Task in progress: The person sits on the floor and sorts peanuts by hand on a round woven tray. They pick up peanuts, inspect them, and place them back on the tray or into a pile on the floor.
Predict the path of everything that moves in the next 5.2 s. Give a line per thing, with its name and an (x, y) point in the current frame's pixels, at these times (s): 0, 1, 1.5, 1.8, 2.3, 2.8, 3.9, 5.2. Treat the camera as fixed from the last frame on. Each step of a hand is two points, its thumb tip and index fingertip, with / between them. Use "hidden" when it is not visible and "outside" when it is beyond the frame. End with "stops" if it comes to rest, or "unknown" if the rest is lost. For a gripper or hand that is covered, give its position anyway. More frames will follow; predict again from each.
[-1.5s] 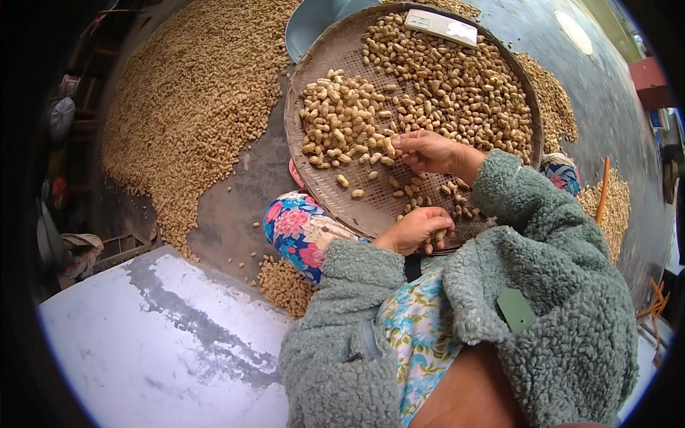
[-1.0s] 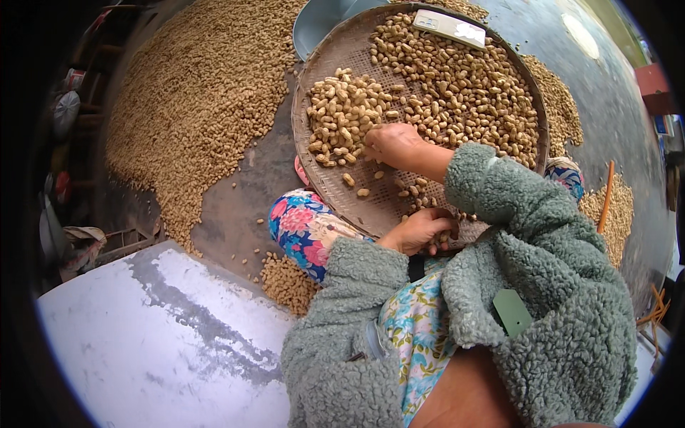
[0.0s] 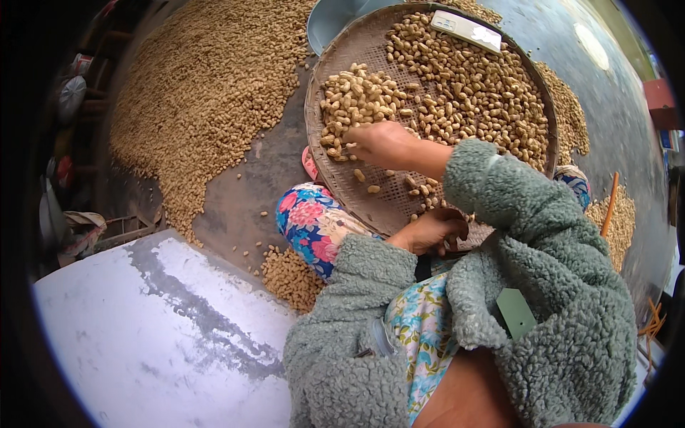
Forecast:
handful of peanuts: (446, 245) (439, 217) (448, 226) (448, 227) (447, 227) (448, 227) (448, 230) (282, 297)
left hand: (463, 224)/(466, 229) (443, 191)/(448, 203) (454, 205)/(458, 217) (457, 207)/(460, 218) (455, 206)/(461, 216) (457, 206)/(463, 217) (456, 207)/(467, 210) (267, 296)/(268, 288)
right hand: (354, 149)/(359, 142) (442, 173)/(442, 170) (413, 135)/(416, 133) (425, 115)/(422, 121) (387, 131)/(392, 130) (407, 129)/(407, 134) (410, 147)/(412, 149) (393, 170)/(391, 164)

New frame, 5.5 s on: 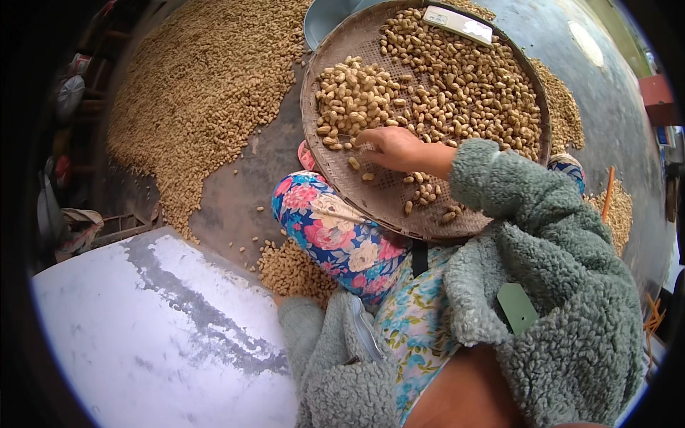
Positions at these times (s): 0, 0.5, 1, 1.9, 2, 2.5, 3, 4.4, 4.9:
handful of peanuts: hidden hidden hidden (447, 185) (453, 183) (449, 183) (448, 182) hidden (455, 170)
left hand: (273, 285)/(277, 281) (302, 141)/(304, 131) (380, 159)/(372, 155) (373, 141)/(366, 138) (387, 150)/(379, 149) (373, 179)/(366, 156) (356, 143)/(349, 144) (422, 183)/(419, 180) (429, 199)/(425, 192)
right hand: (367, 159)/(361, 145) (432, 166)/(427, 159) (445, 193)/(441, 191) (436, 167)/(434, 181) (441, 159)/(432, 174) (436, 166)/(438, 178) (435, 167)/(436, 177) (429, 173)/(425, 174) (446, 147)/(442, 153)

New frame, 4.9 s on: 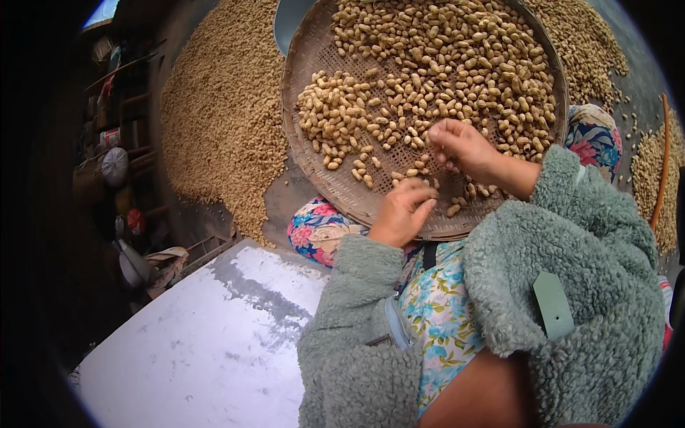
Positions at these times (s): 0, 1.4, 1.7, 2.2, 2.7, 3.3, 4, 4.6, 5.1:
handful of peanuts: (449, 160) (446, 165) (447, 169) (448, 161) (445, 174) (441, 174) (441, 163) (443, 162) (448, 175)
left hand: (428, 196)/(425, 189) (395, 192)/(387, 194) (392, 179)/(392, 177) (408, 176)/(404, 167) (406, 183)/(404, 173) (359, 167)/(355, 162) (397, 158)/(393, 148) (405, 158)/(399, 155) (395, 159)/(391, 151)
right hand: (430, 139)/(431, 144) (429, 147)/(430, 159) (430, 154)/(420, 161) (430, 140)/(430, 152) (428, 152)/(423, 170) (422, 156)/(416, 169) (428, 143)/(425, 152) (428, 142)/(422, 156) (428, 164)/(423, 167)

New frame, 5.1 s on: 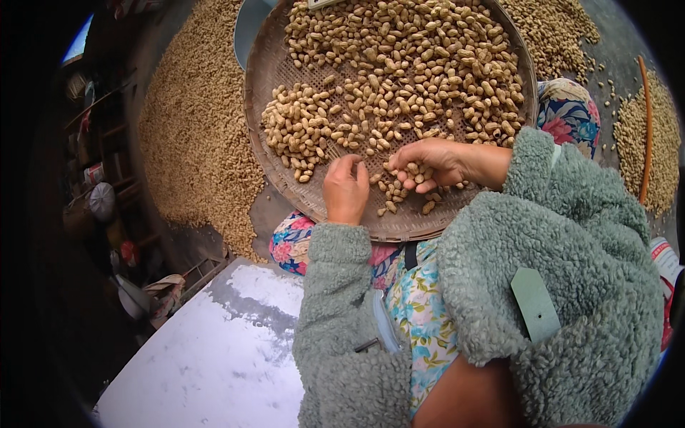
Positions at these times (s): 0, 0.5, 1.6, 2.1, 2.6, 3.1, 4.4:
left hand: (362, 165)/(358, 157) (380, 160)/(373, 157) (303, 164)/(298, 163) (318, 178)/(313, 180) (336, 193)/(329, 193) (371, 178)/(346, 151) (345, 140)/(339, 137)
right hand: (395, 165)/(391, 169) (397, 158)/(393, 167) (394, 176)/(388, 175) (393, 174)/(389, 173) (391, 171)/(388, 173) (391, 170)/(389, 184) (391, 170)/(390, 179)

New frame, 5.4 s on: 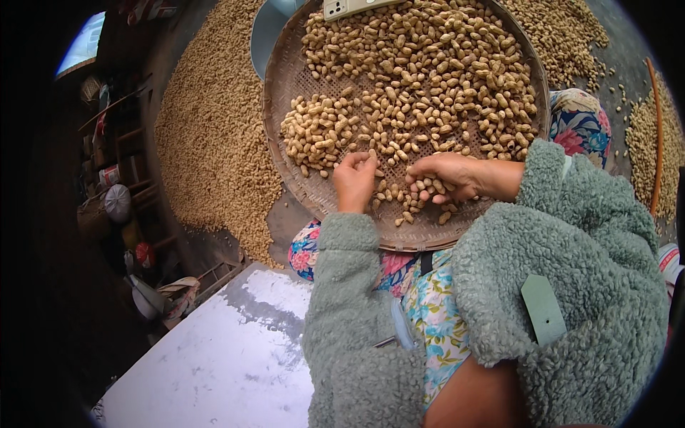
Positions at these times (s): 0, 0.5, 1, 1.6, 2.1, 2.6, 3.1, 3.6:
left hand: (377, 159)/(372, 157) (370, 166)/(365, 159) (362, 168)/(356, 166) (398, 183)/(405, 191) (327, 173)/(318, 171) (336, 159)/(327, 157) (334, 168)/(328, 166) (335, 167)/(338, 169)
right hand: (410, 171)/(408, 182) (411, 176)/(408, 187) (411, 178)/(408, 188) stops

